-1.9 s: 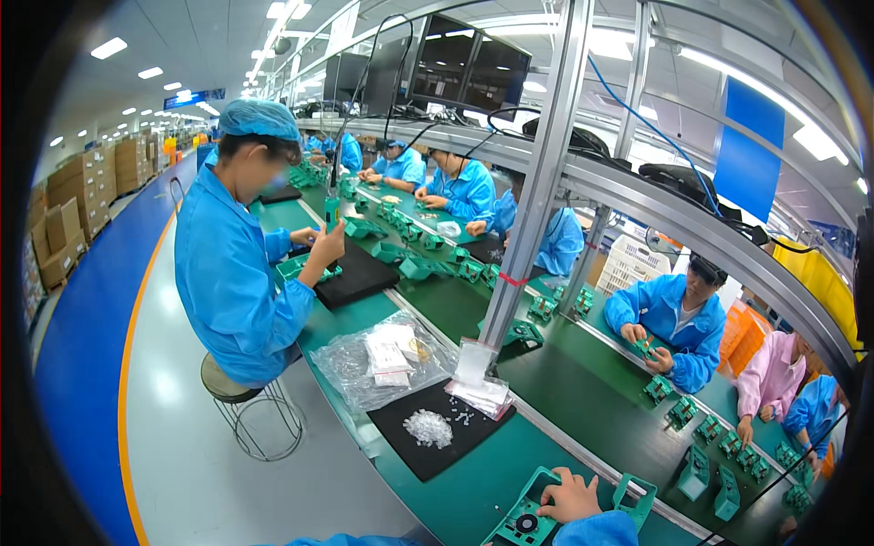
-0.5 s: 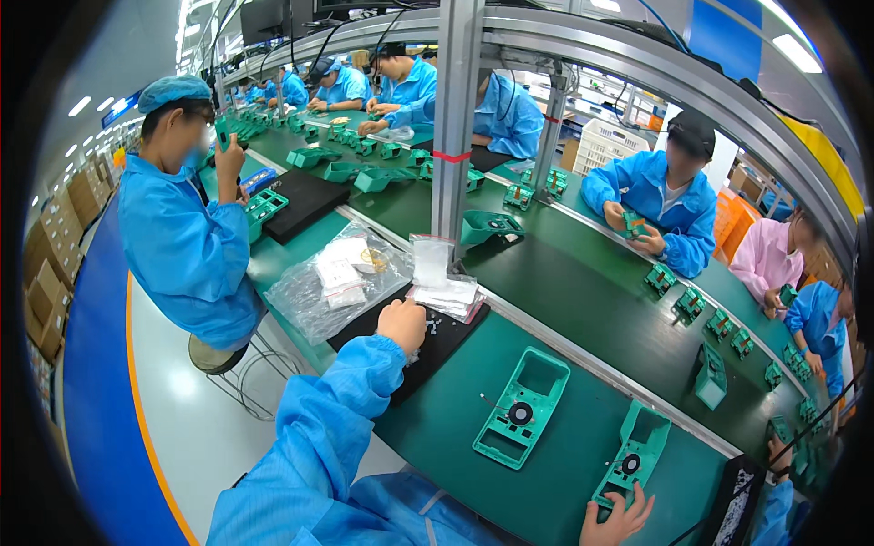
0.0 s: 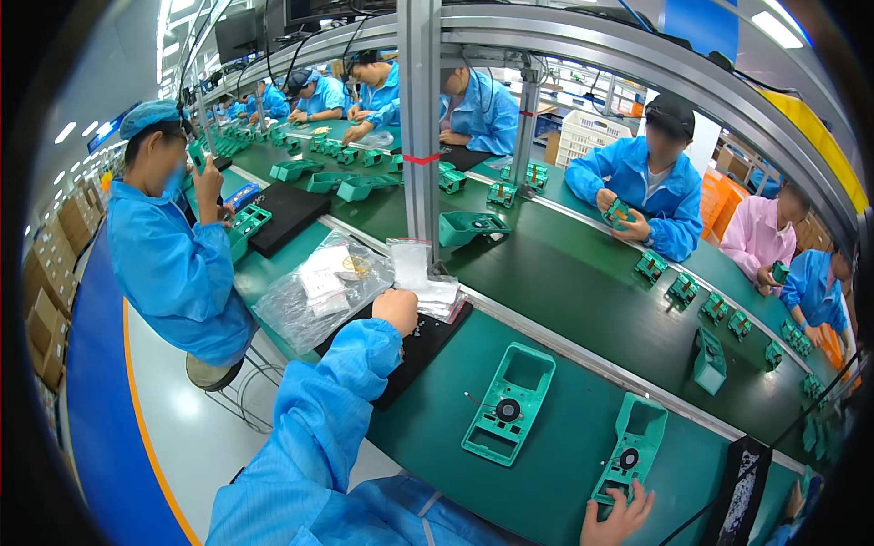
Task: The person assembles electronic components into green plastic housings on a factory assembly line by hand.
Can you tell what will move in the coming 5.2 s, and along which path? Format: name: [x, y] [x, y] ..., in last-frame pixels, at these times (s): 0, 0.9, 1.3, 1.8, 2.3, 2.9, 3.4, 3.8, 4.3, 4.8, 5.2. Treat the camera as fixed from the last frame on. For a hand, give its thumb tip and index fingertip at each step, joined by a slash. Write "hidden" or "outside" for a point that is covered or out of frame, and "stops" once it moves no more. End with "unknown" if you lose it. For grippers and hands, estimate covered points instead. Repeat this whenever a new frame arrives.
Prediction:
green plastic housing with speaker: [508, 404] [507, 397] [510, 393] [513, 394] [516, 395] [524, 394] [518, 394] [650, 334] [691, 353] stops
green plastic housing with speaker: [630, 453] [641, 429] stops
green plastic housing with speaker: [471, 228] [471, 228] [471, 228] [471, 228] [471, 228] [471, 228] [471, 228] [471, 228] [471, 228] [537, 292] [531, 412]
left hand: [410, 312]/[409, 313] [496, 426]/[502, 422] [500, 424]/[506, 421] [501, 425]/[506, 422] [502, 421]/[507, 417] [505, 421]/[508, 417] [503, 422]/[507, 413] [425, 454]/[428, 438] [443, 467]/[445, 451] [453, 462]/[452, 449] [378, 380]/[375, 373]
right hand: [595, 503]/[614, 492] [530, 394]/[550, 377] [527, 392]/[540, 378] [526, 392]/[540, 379] [527, 392]/[540, 380] [534, 392]/[552, 377] [508, 353]/[503, 353] [677, 350]/[677, 351] [560, 274]/[552, 262] [527, 296]/[529, 297] [522, 383]/[530, 386]

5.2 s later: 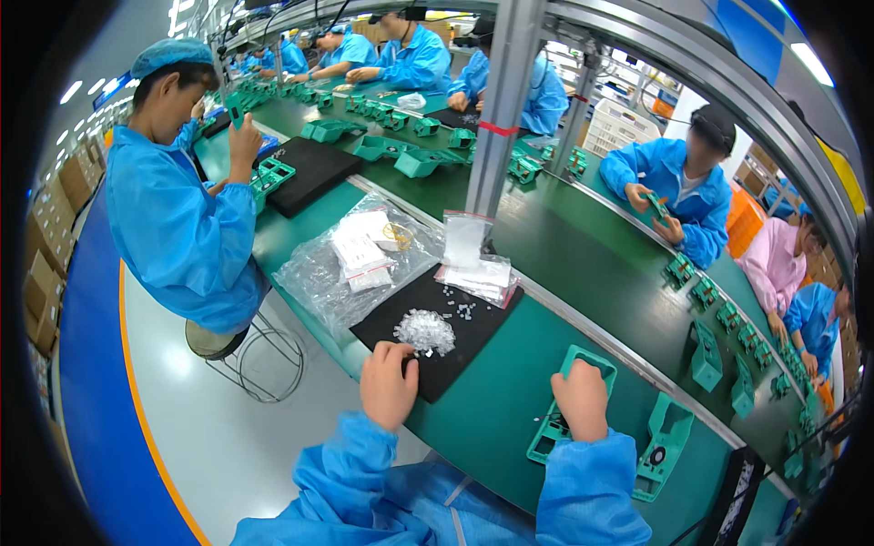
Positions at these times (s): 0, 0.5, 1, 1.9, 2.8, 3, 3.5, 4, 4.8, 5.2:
green plastic housing with speaker: [661, 448] [661, 448] [661, 448] [661, 448] [661, 448] [661, 448] [661, 448] [661, 448] [621, 459] [609, 463]
green plastic housing with speaker: [571, 407] [547, 403] [530, 390] [530, 390] [560, 418] [557, 420] [558, 419] [560, 416] [567, 401] [567, 401]
left hand: [415, 367]/[413, 360] [388, 337]/[384, 336] [512, 449]/[523, 448] [512, 479]/[522, 458] [544, 510]/[562, 483] unknown
right hand: [565, 377]/[570, 380] [542, 430]/[550, 423] [536, 462]/[536, 455] [576, 448]/[584, 447] [576, 406]/[578, 411] [576, 407]/[579, 410] [579, 402]/[577, 399] [618, 388]/[618, 382] [626, 485]/[647, 463] [615, 492]/[637, 469]

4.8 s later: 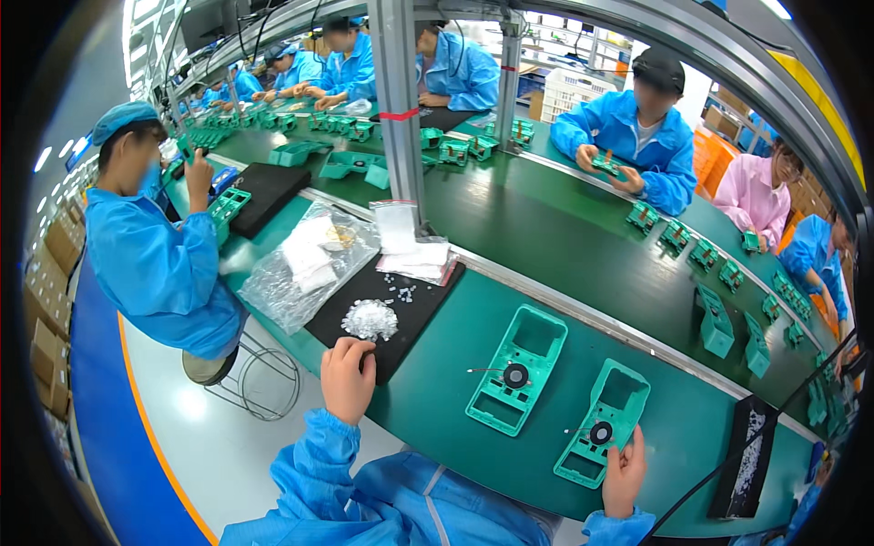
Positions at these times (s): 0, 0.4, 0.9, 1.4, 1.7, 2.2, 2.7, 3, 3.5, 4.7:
green plastic housing with speaker: [604, 423] [590, 429] [594, 425] [594, 425] [594, 425] [591, 428] [591, 428] [590, 426] [590, 423] [579, 406]
left hand: [373, 360]/[374, 351] [363, 341]/[361, 340] [517, 497]/[520, 499] [537, 505]/[540, 506] [536, 501]/[540, 501] [544, 504]/[565, 485] [544, 504]/[564, 484] [545, 501]/[564, 479] [530, 495]/[551, 472] [401, 292]/[400, 296]
right hand: [613, 450]/[634, 425] [600, 459]/[623, 432] [518, 502]/[527, 494] [538, 510]/[551, 507] [555, 498]/[559, 494] [602, 422]/[607, 424] [603, 419]/[606, 417] [605, 415]/[607, 412] [602, 416]/[601, 388] [598, 390]/[601, 365]

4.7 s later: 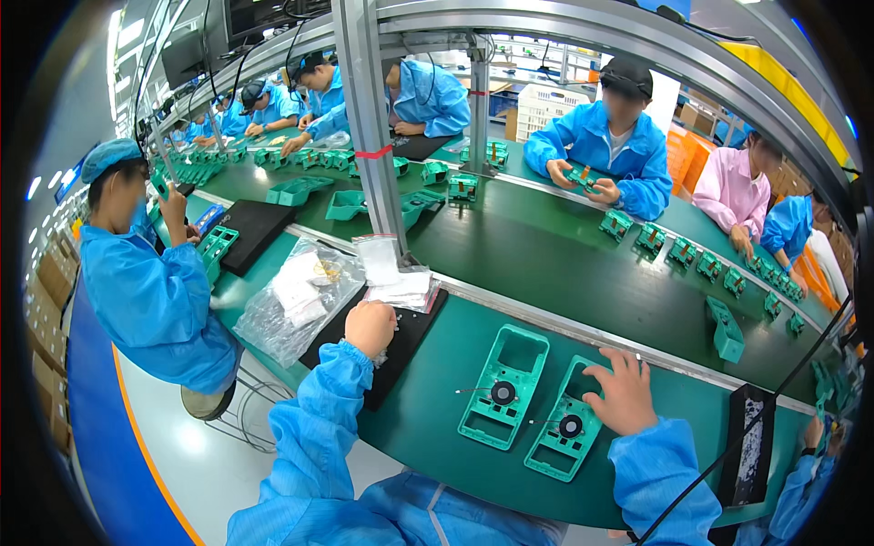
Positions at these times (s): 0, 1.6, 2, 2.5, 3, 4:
green plastic housing with speaker: [571, 418] [571, 417] [571, 417] [571, 417] [571, 417] [554, 412]
left hand: [391, 322]/[390, 325] [387, 322]/[389, 324] [387, 322]/[389, 325] [390, 325]/[388, 326] [401, 319]/[400, 319] [555, 448]/[564, 443]
right hand: [589, 401]/[589, 377] [607, 403]/[610, 386] [607, 402]/[610, 386] [606, 401]/[610, 385] [615, 374]/[624, 358] [583, 371]/[586, 357]

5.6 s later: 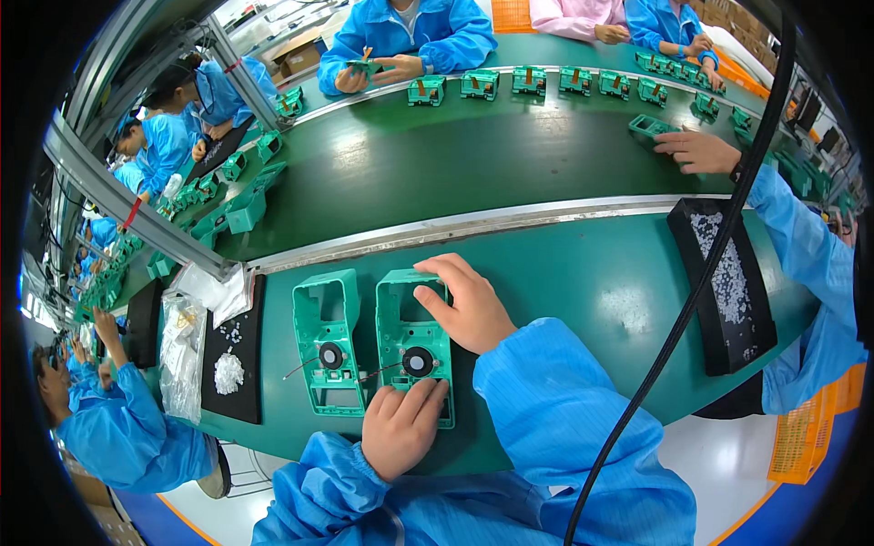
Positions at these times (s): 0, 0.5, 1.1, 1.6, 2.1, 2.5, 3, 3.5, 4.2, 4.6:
green plastic housing with speaker: [414, 347] [415, 346] [416, 346] [415, 352] [412, 354] [458, 364] [600, 153] [569, 147] stops
green plastic housing with speaker: [329, 344] [329, 344] [329, 344] [329, 344] [329, 344] [329, 344] [329, 344] [329, 344] [351, 352] [346, 359]
left hand: [427, 406]/[443, 383] [438, 387]/[441, 380] [438, 386]/[443, 378] [440, 380]/[442, 373] [438, 375]/[440, 372] [448, 405]/[453, 391] [308, 450]/[306, 437] [259, 404]/[252, 398] [249, 399]/[240, 391] [250, 399]/[244, 393]

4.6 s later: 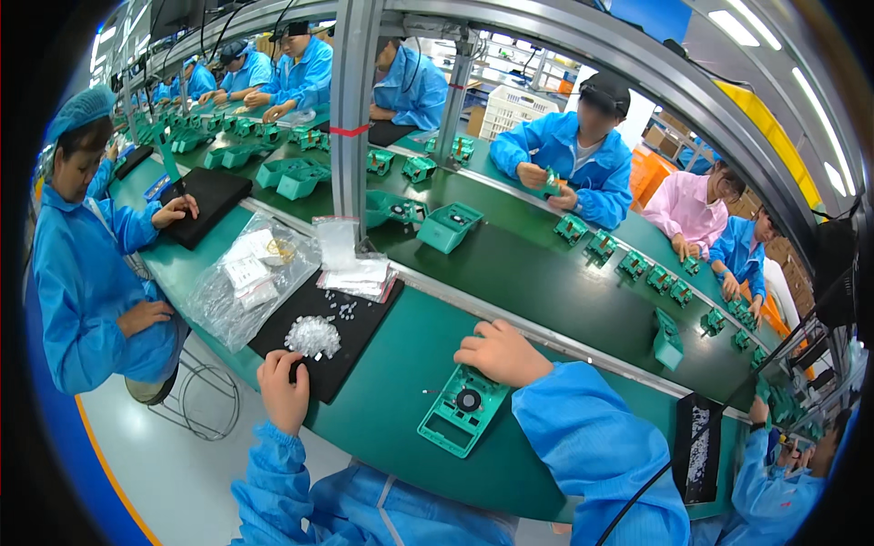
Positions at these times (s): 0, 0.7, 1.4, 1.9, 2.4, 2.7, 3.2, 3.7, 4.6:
green plastic housing with speaker: [468, 397] [617, 297] [627, 315] stops
green plastic housing with speaker: [449, 227] [449, 227] [438, 224] [475, 289] [521, 408] [511, 413] [510, 410] [512, 409] [502, 406]
small wrapped packet: hidden [220, 432] [220, 432] [220, 432] [257, 439] [261, 432] [267, 431] [268, 436] hidden
left hand: [299, 371]/[297, 361] [302, 382]/[301, 374] [315, 372]/[310, 365] [259, 403]/[252, 385] [256, 442]/[256, 427] [263, 438]/[260, 433] [265, 431]/[266, 424] [270, 441]/[273, 431] [343, 487]/[340, 482]
right hand: [477, 359]/[465, 357] [635, 310]/[643, 310] [479, 232]/[479, 238] [538, 299]/[523, 294] [569, 383]/[551, 381] [561, 388]/[543, 385] [557, 387]/[540, 385] [559, 388]/[542, 388] [541, 379]/[530, 374]

